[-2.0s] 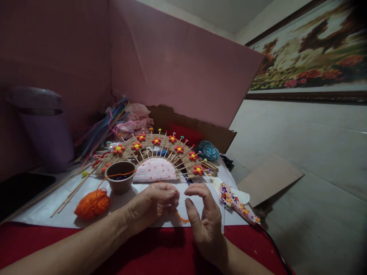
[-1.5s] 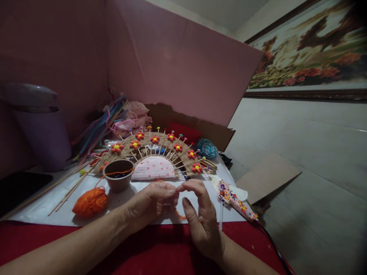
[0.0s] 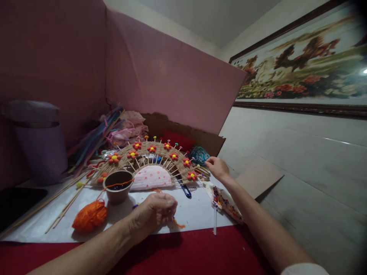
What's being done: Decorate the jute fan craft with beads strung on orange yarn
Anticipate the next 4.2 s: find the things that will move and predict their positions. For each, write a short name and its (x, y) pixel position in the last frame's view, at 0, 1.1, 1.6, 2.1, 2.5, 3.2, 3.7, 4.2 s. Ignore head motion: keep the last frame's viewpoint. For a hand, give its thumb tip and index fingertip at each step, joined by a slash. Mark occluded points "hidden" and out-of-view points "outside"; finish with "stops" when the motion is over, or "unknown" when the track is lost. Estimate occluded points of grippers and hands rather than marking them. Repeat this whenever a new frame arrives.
jute fan with flower decorations: (151, 161) (151, 161) (151, 161) (151, 161) (151, 161) (148, 158) (137, 156) (138, 156)
orange yarn strand with beads: (174, 218) (163, 186) (166, 193) (171, 202) (175, 209) stops
left hand: (175, 202)/(174, 207) (171, 195)/(171, 200) unknown
right hand: (206, 162)/(205, 164) (188, 152)/(187, 152) (178, 154)/(178, 152) (183, 150)/(182, 148) (192, 143)/(192, 144) (188, 177)/(186, 178) (184, 162)/(178, 162) (187, 175)/(185, 173)

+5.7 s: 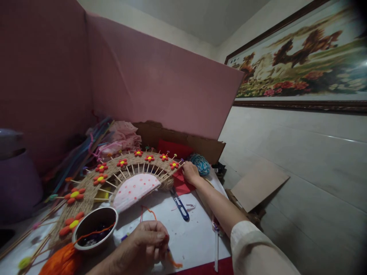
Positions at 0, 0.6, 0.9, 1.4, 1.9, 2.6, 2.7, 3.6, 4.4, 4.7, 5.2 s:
orange yarn strand with beads: (168, 253) (167, 255) (165, 257) stops
thin needle: hidden hidden hidden (168, 203) (171, 216) (167, 224) (166, 224) (165, 226) stops
left hand: (166, 236)/(167, 239) (165, 238)/(166, 239) (164, 241)/(165, 242) (160, 229)/(160, 230) (158, 227)/(159, 230) (158, 233)/(161, 235) stops

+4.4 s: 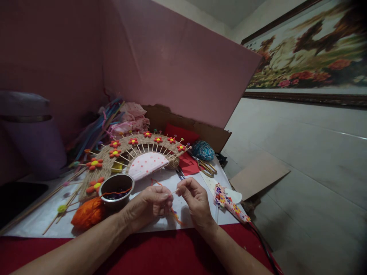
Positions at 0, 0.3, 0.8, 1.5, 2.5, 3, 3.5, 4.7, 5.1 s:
right hand: (179, 185)/(180, 190) (180, 184)/(180, 189) (180, 185)/(180, 189) (182, 190)/(181, 196) (183, 198)/(177, 200) stops

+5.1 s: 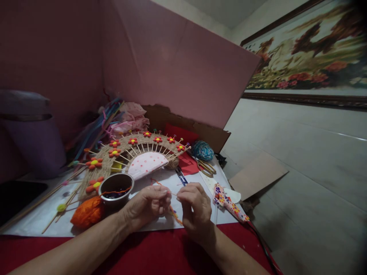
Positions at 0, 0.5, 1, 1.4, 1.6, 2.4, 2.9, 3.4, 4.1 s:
thin needle: (174, 195) (174, 195) (173, 197) (173, 197) (174, 195) hidden hidden (179, 191) (180, 177)
right hand: (183, 198)/(177, 200) (183, 199)/(176, 201) (183, 200)/(175, 202) (182, 201)/(174, 203) (184, 200)/(176, 202) (180, 205)/(173, 207) (179, 205)/(173, 207) (187, 193)/(184, 196) (186, 179)/(182, 178)

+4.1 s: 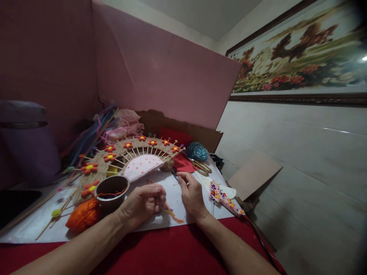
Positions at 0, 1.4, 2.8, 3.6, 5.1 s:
left hand: (162, 189)/(162, 191) (166, 188)/(164, 190) (164, 183)/(171, 197) (155, 175)/(168, 185) (167, 187)/(159, 194)
right hand: (181, 177)/(177, 176) (167, 193)/(167, 193) (170, 188)/(173, 190) (173, 188)/(172, 191) (172, 188)/(170, 188)

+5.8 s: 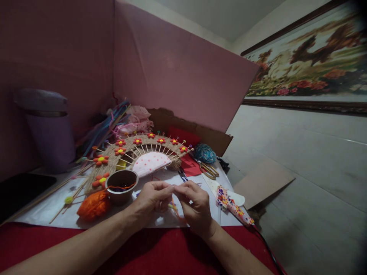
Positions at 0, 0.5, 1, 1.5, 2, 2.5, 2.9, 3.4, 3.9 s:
right hand: (178, 192)/(171, 190) (179, 191)/(175, 193) (177, 193)/(174, 191) (178, 190)/(177, 195) (177, 191)/(176, 196) (184, 186)/(182, 189) (178, 189)/(177, 193) (178, 191)/(176, 195) (184, 187)/(181, 193)

